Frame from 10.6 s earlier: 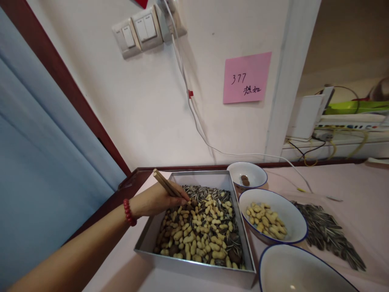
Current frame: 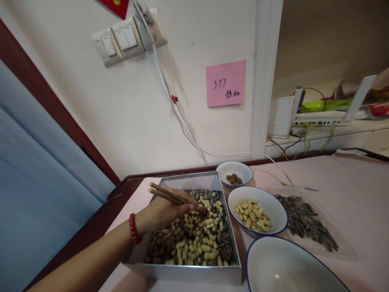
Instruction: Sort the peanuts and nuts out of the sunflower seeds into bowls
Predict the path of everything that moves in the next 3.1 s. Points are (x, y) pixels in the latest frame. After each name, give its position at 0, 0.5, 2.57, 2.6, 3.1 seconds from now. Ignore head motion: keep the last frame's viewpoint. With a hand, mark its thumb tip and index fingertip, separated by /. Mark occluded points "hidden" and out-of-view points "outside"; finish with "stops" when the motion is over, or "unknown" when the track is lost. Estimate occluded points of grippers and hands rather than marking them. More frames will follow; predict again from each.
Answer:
pair of wooden chopsticks: (176, 199) (179, 200) (169, 194) (170, 194) (177, 194)
left hand: (195, 206)/(198, 207) (200, 211)/(204, 210) (183, 198)/(186, 200) (183, 198)/(186, 199) (186, 199)/(189, 200)

